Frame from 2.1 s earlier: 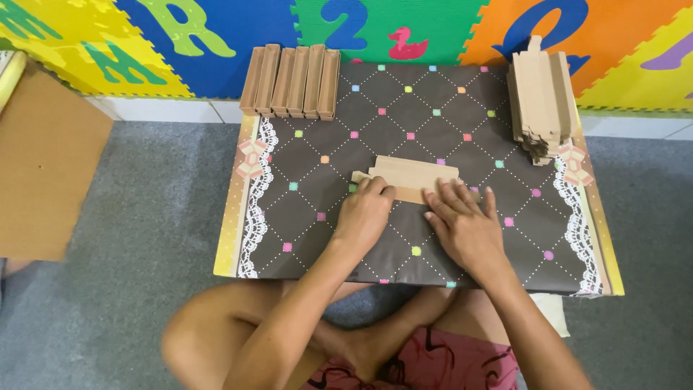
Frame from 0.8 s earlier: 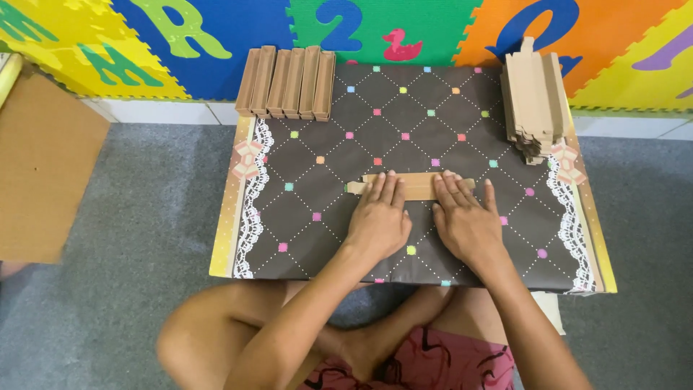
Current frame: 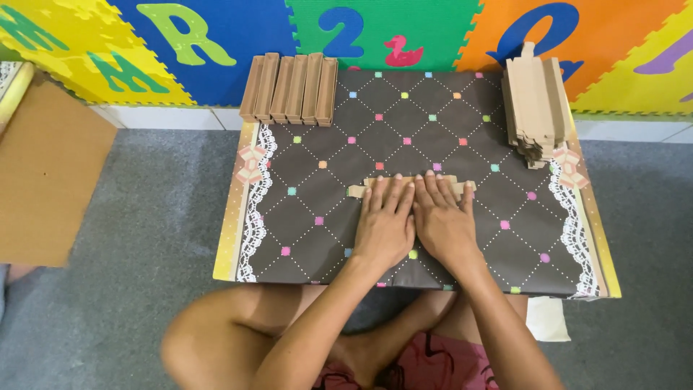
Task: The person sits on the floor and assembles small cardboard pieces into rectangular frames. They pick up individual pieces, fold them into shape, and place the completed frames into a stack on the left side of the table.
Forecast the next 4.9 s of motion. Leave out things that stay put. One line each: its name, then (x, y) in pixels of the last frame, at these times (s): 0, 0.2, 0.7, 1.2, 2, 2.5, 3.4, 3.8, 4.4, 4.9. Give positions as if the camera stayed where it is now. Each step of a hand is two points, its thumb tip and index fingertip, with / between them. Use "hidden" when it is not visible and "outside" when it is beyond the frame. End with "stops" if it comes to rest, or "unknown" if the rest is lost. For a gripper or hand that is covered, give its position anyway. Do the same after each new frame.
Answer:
left hand: (410, 220)/(410, 185) (408, 217)/(402, 183) (410, 213)/(395, 181) (395, 212)/(392, 183) (386, 191)/(390, 194) (389, 190)/(396, 190) (396, 193)/(399, 194) (394, 193)/(395, 201) (395, 190)/(397, 200) (392, 192)/(398, 195)
right hand: (414, 205)/(419, 179) (421, 204)/(432, 178) (424, 207)/(439, 179) (425, 210)/(423, 182) (422, 196)/(421, 192) (411, 192)/(417, 178) (433, 188)/(434, 185) (450, 186)/(451, 184) (437, 196)/(443, 194) (418, 194)/(420, 190)

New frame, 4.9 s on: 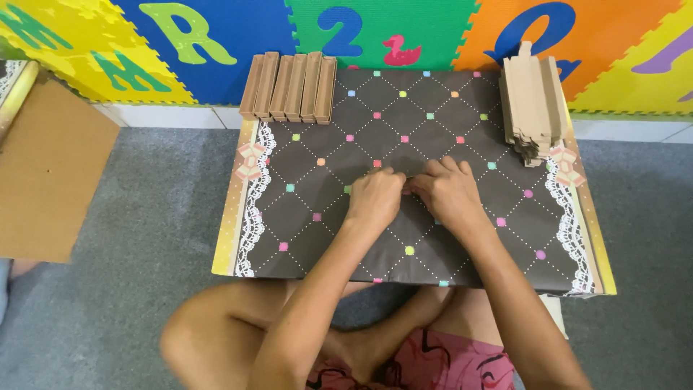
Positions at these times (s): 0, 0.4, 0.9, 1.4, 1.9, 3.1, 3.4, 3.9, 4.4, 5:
brown cardboard frame piece: (408, 186) (406, 202) (407, 203) (409, 207) (409, 208) (411, 209) (412, 210) (412, 211) (412, 211) (424, 214)
left hand: (391, 189)/(396, 192) (400, 207)/(397, 193) (404, 198)/(395, 158) (399, 199)/(398, 164) (400, 197)/(400, 164) (404, 199)/(397, 165) (404, 201)/(398, 166) (406, 201)/(403, 168) (406, 201)/(402, 166) (393, 190)/(393, 167)
right hand: (416, 192)/(418, 188) (414, 201)/(407, 194) (413, 197)/(415, 161) (416, 177)/(407, 166) (412, 174)/(408, 157) (400, 173)/(403, 168) (404, 169)/(410, 169) (408, 168)/(412, 167) (409, 169)/(407, 168) (401, 185)/(406, 171)

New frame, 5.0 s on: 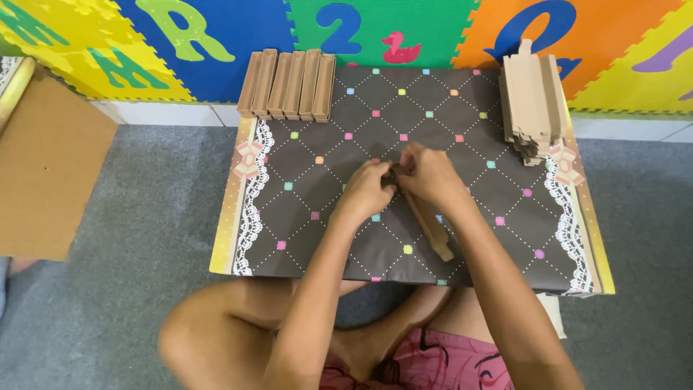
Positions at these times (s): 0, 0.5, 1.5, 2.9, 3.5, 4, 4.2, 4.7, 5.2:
brown cardboard frame piece: (422, 212) (404, 185) (412, 188) (409, 215) stops
left hand: (391, 188)/(392, 164) (378, 192)/(380, 181) (402, 199)/(407, 196) (405, 195)/(409, 177) (404, 191)/(408, 173) (405, 191)/(408, 172) (408, 190)/(410, 172) (409, 188)/(407, 173) (408, 189)/(404, 170)
right hand: (400, 182)/(405, 168) (408, 195)/(407, 189) (419, 198)/(417, 192) (421, 188)/(423, 168) (417, 186)/(418, 172) (425, 177)/(419, 175) (414, 182)/(417, 175) (418, 177)/(412, 176) (417, 175)/(411, 174)

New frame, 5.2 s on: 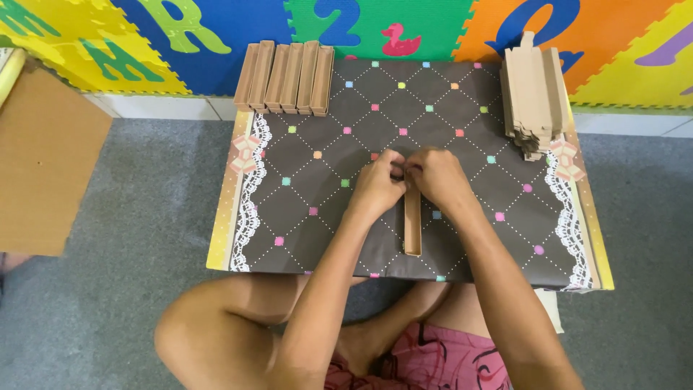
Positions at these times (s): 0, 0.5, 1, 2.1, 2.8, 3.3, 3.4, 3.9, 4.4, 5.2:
brown cardboard frame piece: (413, 212) (420, 209) (416, 196) (397, 178) (398, 176) (398, 177) (398, 177) (400, 182) (392, 180) (385, 175)
left hand: (406, 184)/(402, 164) (405, 185)/(401, 165) (388, 189)/(394, 176) (385, 187)/(386, 182) (381, 183)/(385, 181) (386, 185)/(390, 180) (388, 185)/(392, 179) (388, 189)/(393, 181) (384, 192)/(383, 170) (366, 187)/(364, 182)
right hand: (416, 170)/(409, 169) (417, 173)/(411, 154) (401, 179)/(396, 165) (407, 188)/(408, 185) (408, 189)/(414, 184) (408, 187)/(410, 176) (407, 186)/(407, 177) (412, 182)/(413, 177) (401, 180)/(401, 175) (402, 186)/(405, 178)

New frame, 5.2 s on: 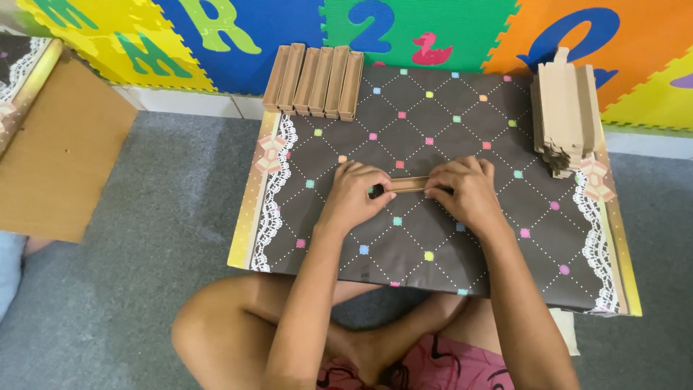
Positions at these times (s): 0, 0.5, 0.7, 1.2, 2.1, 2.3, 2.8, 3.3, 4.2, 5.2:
left hand: (390, 195)/(388, 190) (396, 196)/(396, 190) (398, 201)/(396, 197) (400, 203)/(413, 197) (401, 191)/(399, 190) (407, 192)/(408, 190) (400, 188)/(400, 186) (399, 192)/(401, 188) (394, 190)/(393, 180) (400, 195)/(403, 187)
right hand: (426, 196)/(429, 189) (409, 196)/(409, 191) (413, 198)/(413, 188) (417, 198)/(416, 192) (424, 195)/(425, 191) (418, 198)/(419, 192) (422, 196)/(423, 188) (420, 196)/(419, 190) (423, 192)/(422, 185) (415, 187)/(415, 183)

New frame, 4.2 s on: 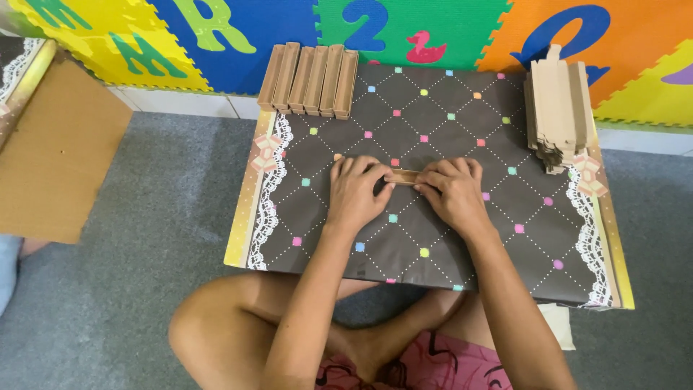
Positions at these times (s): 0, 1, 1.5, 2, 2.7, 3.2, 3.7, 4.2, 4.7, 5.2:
brown cardboard frame piece: (405, 177) (404, 184) (416, 183) (425, 182) (423, 180) (424, 179) (409, 183) (427, 172) (416, 167) (408, 184)
left hand: (390, 187)/(388, 177) (395, 193)/(398, 184) (395, 192)/(398, 184) (394, 193)/(397, 183) (393, 191)/(396, 183) (397, 192)/(401, 187) (397, 192)/(400, 188) (392, 198)/(398, 191) (407, 208)/(409, 197) (400, 194)/(400, 189)
right hand: (418, 189)/(417, 183) (410, 184)/(410, 180) (435, 184)/(435, 179) (454, 181)/(455, 177) (449, 186)/(452, 179) (438, 191)/(439, 184) (408, 197)/(410, 190) (426, 185)/(425, 179) (420, 188)/(411, 183) (418, 202)/(419, 195)

